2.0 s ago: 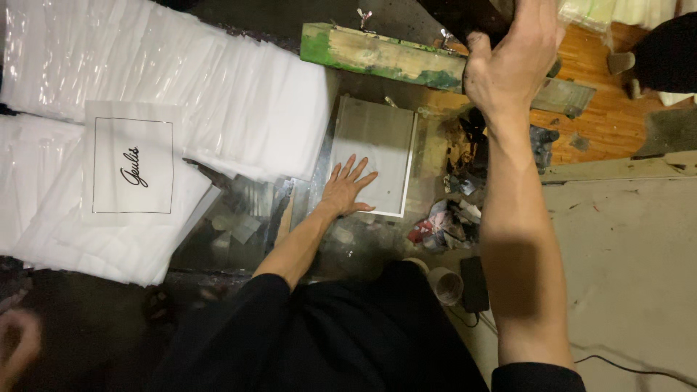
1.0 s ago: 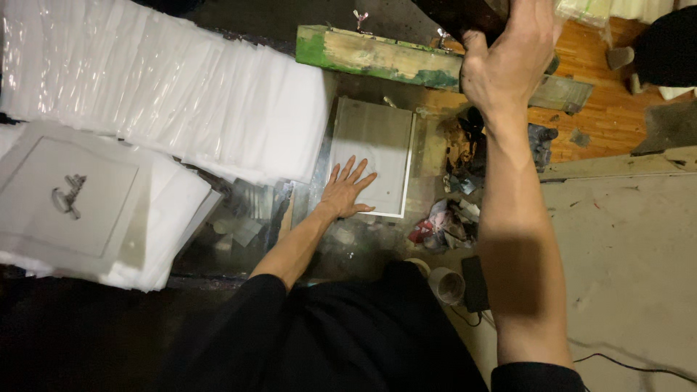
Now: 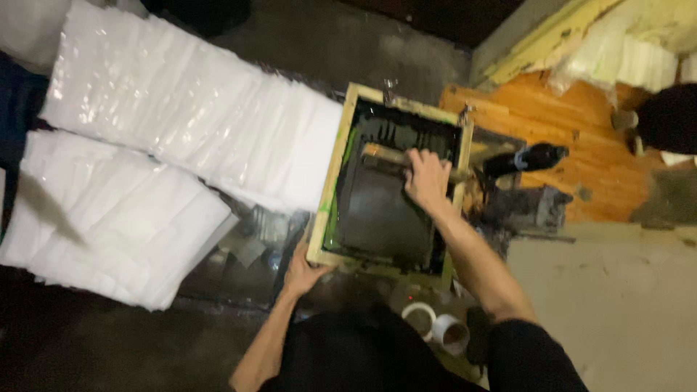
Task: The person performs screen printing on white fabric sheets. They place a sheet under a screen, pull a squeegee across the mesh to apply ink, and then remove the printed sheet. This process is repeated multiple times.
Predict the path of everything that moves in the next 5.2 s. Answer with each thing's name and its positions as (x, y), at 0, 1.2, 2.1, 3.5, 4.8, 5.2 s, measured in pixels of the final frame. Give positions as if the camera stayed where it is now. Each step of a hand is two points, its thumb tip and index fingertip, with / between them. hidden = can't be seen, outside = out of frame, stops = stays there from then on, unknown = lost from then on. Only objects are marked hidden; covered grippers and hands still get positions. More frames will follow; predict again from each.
wooden screen printing frame: (392, 183) (390, 187) (483, 147) (482, 137) (418, 179) (388, 194)
wooden squeegee: (412, 163) (407, 139) (529, 94) (522, 89) (438, 222) (416, 121)
translucent white sheet: hidden hidden (380, 221) (215, 213) hidden hidden
translucent white sheet: hidden hidden hidden (408, 209) (406, 255) (406, 255)
left hand: (336, 268)/(323, 253) (332, 264)/(311, 263) (321, 224)/(315, 228) (392, 239)/(394, 216) (355, 247)/(337, 219) (338, 269)/(325, 240)
right hand: (409, 176)/(409, 158) (402, 158)/(402, 136) (529, 136)/(560, 88) (518, 118)/(549, 83) (448, 229)/(451, 209) (411, 136)/(415, 115)

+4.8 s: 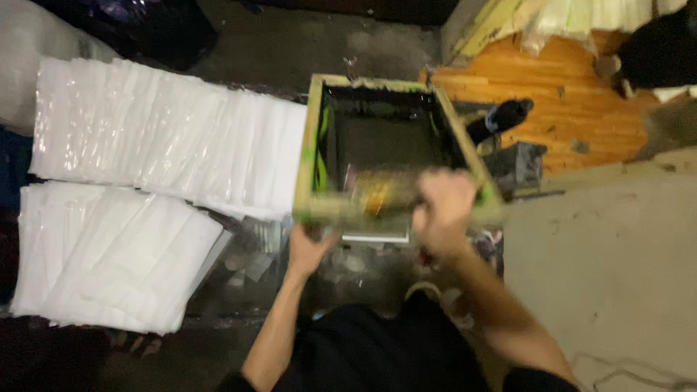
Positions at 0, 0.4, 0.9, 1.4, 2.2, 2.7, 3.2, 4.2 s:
wooden screen printing frame: (387, 158) (368, 181) (369, 176) (368, 166) (387, 142) (423, 80) (425, 78) (429, 75)
wooden squeegee: (408, 194) (383, 106) (381, 222) (376, 183) (428, 146) (482, 40) (475, 29) (461, 7)
translucent white sheet: (376, 232) (376, 232) (376, 232) (376, 232) (376, 232) (371, 182) (322, 209) (63, 281)
left hand: (344, 236)/(322, 213) (333, 260)/(316, 237) (334, 260)/(318, 242) (328, 255)/(306, 252) (315, 194)/(301, 172) (330, 205)/(328, 212) (290, 230)/(286, 236) (296, 175)/(296, 166)
right hand: (420, 198)/(416, 178) (381, 121)/(381, 100) (382, 229)/(378, 210) (378, 191)/(372, 175) (447, 172)/(445, 142) (476, 51)/(491, 23) unknown

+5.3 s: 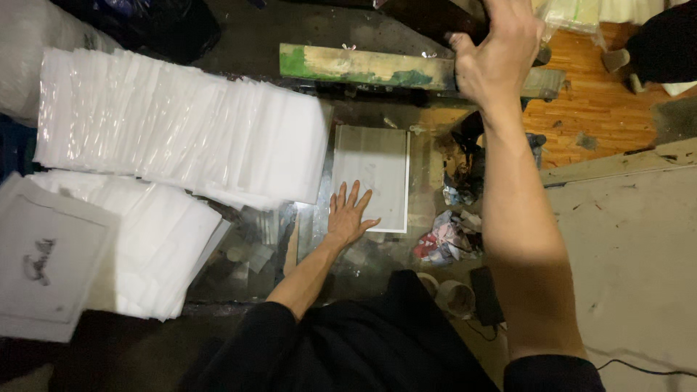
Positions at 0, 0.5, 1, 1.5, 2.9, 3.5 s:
wooden screen printing frame: (419, 71) (370, 161) (372, 170) (364, 173) (406, 109) (418, 79)
wooden squeegee: (452, 17) (389, 184) (382, 163) (377, 206) (442, 56) (451, 9)
translucent white sheet: (370, 179) hidden hidden hidden (368, 184) (194, 218)
left hand: (377, 220)/(369, 191) (334, 251)/(315, 221) (333, 256)/(320, 237) (324, 254)/(303, 252) (330, 208)/(327, 215) (177, 234)/(161, 237)
right hand: (453, 42)/outside (393, 190)/(385, 174) (382, 170)/(377, 165) (374, 226)/(373, 200) (458, 96)/(462, 47) (453, 48)/outside

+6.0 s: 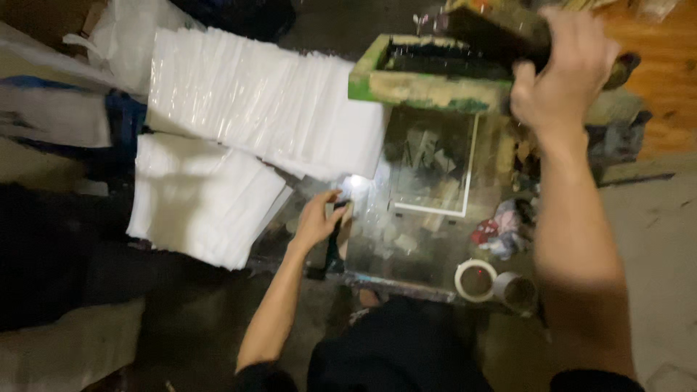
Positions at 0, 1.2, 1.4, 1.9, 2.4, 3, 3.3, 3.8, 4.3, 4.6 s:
wooden screen printing frame: (479, 85) (468, 85) (465, 83) (468, 80) (471, 83) (465, 81) (464, 79) (460, 72) (463, 76) (465, 77)
wooden squeegee: (523, 33) (492, 50) (492, 38) (494, 31) (495, 34) (495, 30) (495, 33) (484, 28) (490, 31) (492, 30)
left hand: (345, 209)/(340, 192) (433, 190)/(424, 171) (439, 190)/(428, 168) (429, 189)/(423, 168) (430, 192)/(425, 168) (422, 180)/(414, 165) (414, 157)/(408, 134) (417, 160)/(406, 132) (421, 163)/(405, 132) (417, 159)/(393, 134)
right hand: (518, 74)/(537, 23) (494, 80)/(512, 37) (495, 72)/(512, 28) (497, 69)/(514, 24) (496, 69)/(514, 26) (499, 64)/(516, 22) (495, 65)/(515, 22) (493, 61)/(508, 21) (494, 65)/(509, 21) (496, 67)/(513, 22)

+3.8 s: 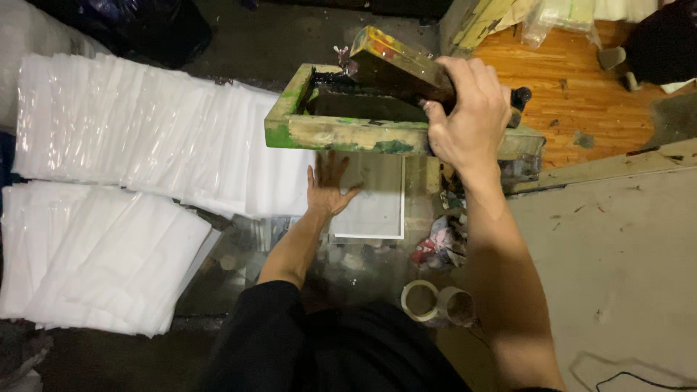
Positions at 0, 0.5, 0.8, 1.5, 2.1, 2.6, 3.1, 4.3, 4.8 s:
wooden screen printing frame: (397, 114) (401, 118) (403, 119) (364, 179) (364, 166) (366, 171) (392, 130) (397, 99) (407, 100)
wooden squeegee: (416, 72) (422, 75) (424, 75) (381, 112) (379, 230) (377, 124) (447, 114) (460, 40) (456, 45)
translucent white sheet: (366, 193) (367, 190) (368, 190) hidden hidden hidden (191, 212) stops
translucent white sheet: hidden hidden hidden hidden hidden hidden hidden (287, 164) (366, 181)
left hand: (359, 186)/(346, 158) (364, 189)/(345, 158) (360, 187)/(333, 161) (325, 263)/(312, 247) (323, 258)/(301, 262) (322, 255)/(301, 262) (316, 190)/(313, 184) (305, 192)/(303, 174) (391, 219)/(382, 191)
right hand: (428, 104)/(438, 67) (429, 107)/(439, 67) (432, 109)/(443, 68) (378, 132)/(379, 105) (377, 244)/(375, 219) (375, 141)/(378, 117) (458, 146)/(468, 112) (472, 76)/(483, 45) (467, 83)/(479, 34)

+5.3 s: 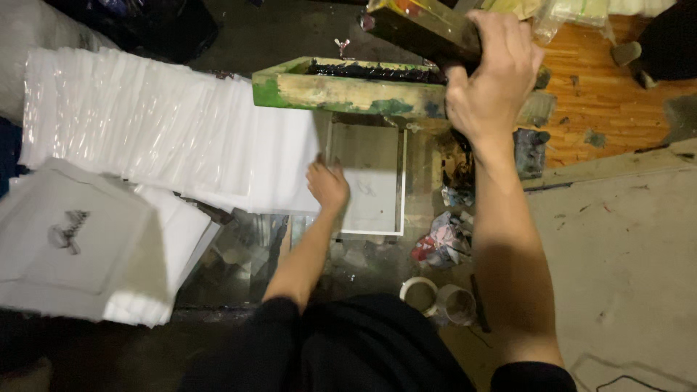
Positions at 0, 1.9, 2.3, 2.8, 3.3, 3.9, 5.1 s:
wooden screen printing frame: (394, 91) (407, 85) (402, 89) (398, 86) (396, 86) (398, 80) (358, 169)
wooden squeegee: (441, 33) (461, 46) (438, 32) (440, 22) (439, 23) (439, 21) (383, 120)
translucent white sheet: (363, 177) (344, 178) (362, 178) (363, 176) (366, 176) (365, 177) hidden
left hand: (341, 164)/(328, 161) (321, 202)/(318, 182) (376, 223)/(377, 186) (384, 216)/(377, 176) (383, 214)/(378, 175) (385, 217)/(377, 174) (320, 252)/(304, 236)
right hand: (456, 70)/(467, 23) (462, 45)/(479, 38) (451, 52)/(470, 12) (446, 59)/(463, 6) (447, 58)/(460, 1) (444, 48)/(466, 6) (390, 130)/(384, 121)

